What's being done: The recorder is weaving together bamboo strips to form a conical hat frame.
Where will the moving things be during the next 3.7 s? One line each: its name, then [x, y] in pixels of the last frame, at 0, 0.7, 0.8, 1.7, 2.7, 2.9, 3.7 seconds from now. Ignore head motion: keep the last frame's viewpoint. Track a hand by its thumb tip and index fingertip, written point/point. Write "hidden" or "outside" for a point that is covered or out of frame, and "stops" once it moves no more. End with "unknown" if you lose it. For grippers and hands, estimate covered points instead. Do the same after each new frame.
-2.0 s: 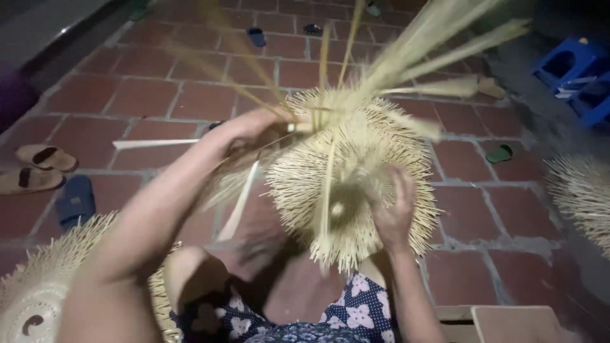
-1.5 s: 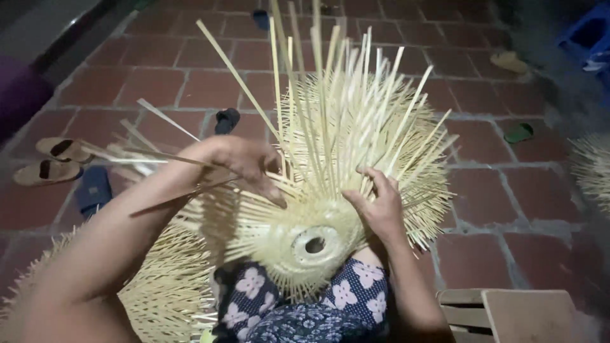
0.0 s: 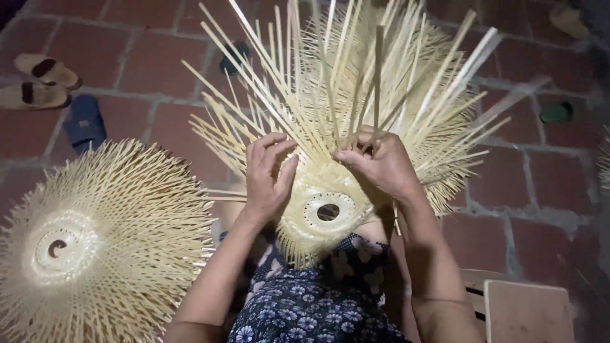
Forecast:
partly woven bamboo hat frame with long loose strips: [326, 171] [318, 177] [323, 174] [324, 170] [326, 164] [324, 167] [312, 167]
left hand: [297, 161]/[292, 145] [320, 155]/[321, 139] [315, 160]/[316, 156] [329, 139]/[328, 112] [329, 159]/[329, 156] [323, 153]/[327, 148] [332, 145]/[333, 131]
right hand: [338, 159]/[342, 155] [333, 172]/[330, 165] [338, 171]/[334, 164] [331, 166]/[327, 158] [331, 136]/[350, 102] [331, 143]/[333, 142] [351, 154]/[347, 144]

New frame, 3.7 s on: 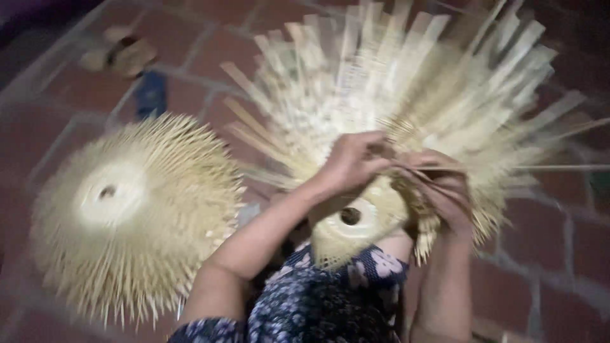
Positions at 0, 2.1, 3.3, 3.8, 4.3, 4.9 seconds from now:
partly woven bamboo hat frame with long loose strips: [367, 176] [391, 128] [357, 213] [356, 205] [349, 212] [349, 215]
left hand: [392, 160]/[397, 146] [447, 135]/[478, 113] [348, 188]/[344, 179] [349, 188]/[348, 181] [343, 198]/[347, 194] [339, 197]/[346, 199]

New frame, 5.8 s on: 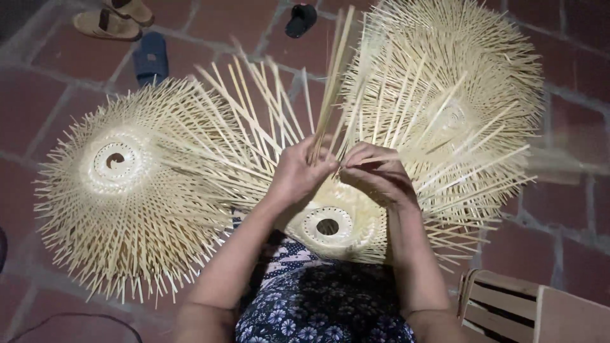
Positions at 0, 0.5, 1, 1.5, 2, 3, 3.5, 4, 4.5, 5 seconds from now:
partly woven bamboo hat frame with long loose strips: [334, 192] [334, 196] [335, 193] [337, 195] [335, 197] [335, 197] [338, 197] [331, 198] [323, 192] [331, 118]
left hand: [333, 162]/[331, 140] [334, 164]/[333, 145] [333, 162]/[334, 160] [336, 168]/[340, 166] [331, 166]/[337, 170] [333, 168]/[333, 169] [344, 173]/[343, 170] [332, 160]/[330, 155] [347, 162]/[349, 164] [364, 84]/[375, 71]
right hand: [347, 168]/[349, 160] [348, 173]/[351, 166] [346, 159]/[350, 152] [368, 149]/[377, 128] [342, 171]/[342, 164] [350, 160]/[348, 157] [356, 159]/[355, 148] [354, 157]/[354, 153] [358, 158]/[366, 135] [417, 106]/[417, 89]

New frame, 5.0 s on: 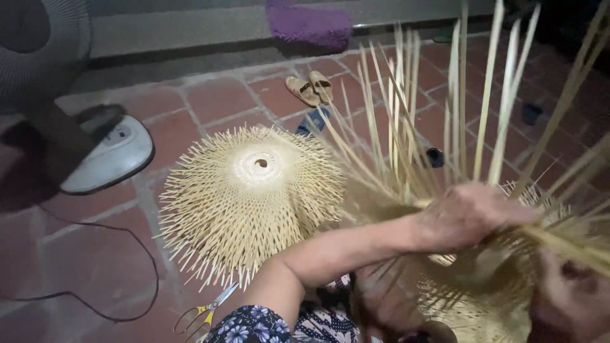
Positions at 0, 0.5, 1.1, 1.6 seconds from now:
partly woven bamboo hat frame with long loose strips: [462, 229] [425, 283] [420, 276] [412, 275]
left hand: [522, 223]/[539, 220] [439, 254]/[452, 240] [427, 242]/[434, 246] [427, 245]/[425, 241]
right hand: [548, 273]/[555, 260] [442, 273]/[453, 255] [438, 261]/[455, 258] [423, 261]/[432, 257]

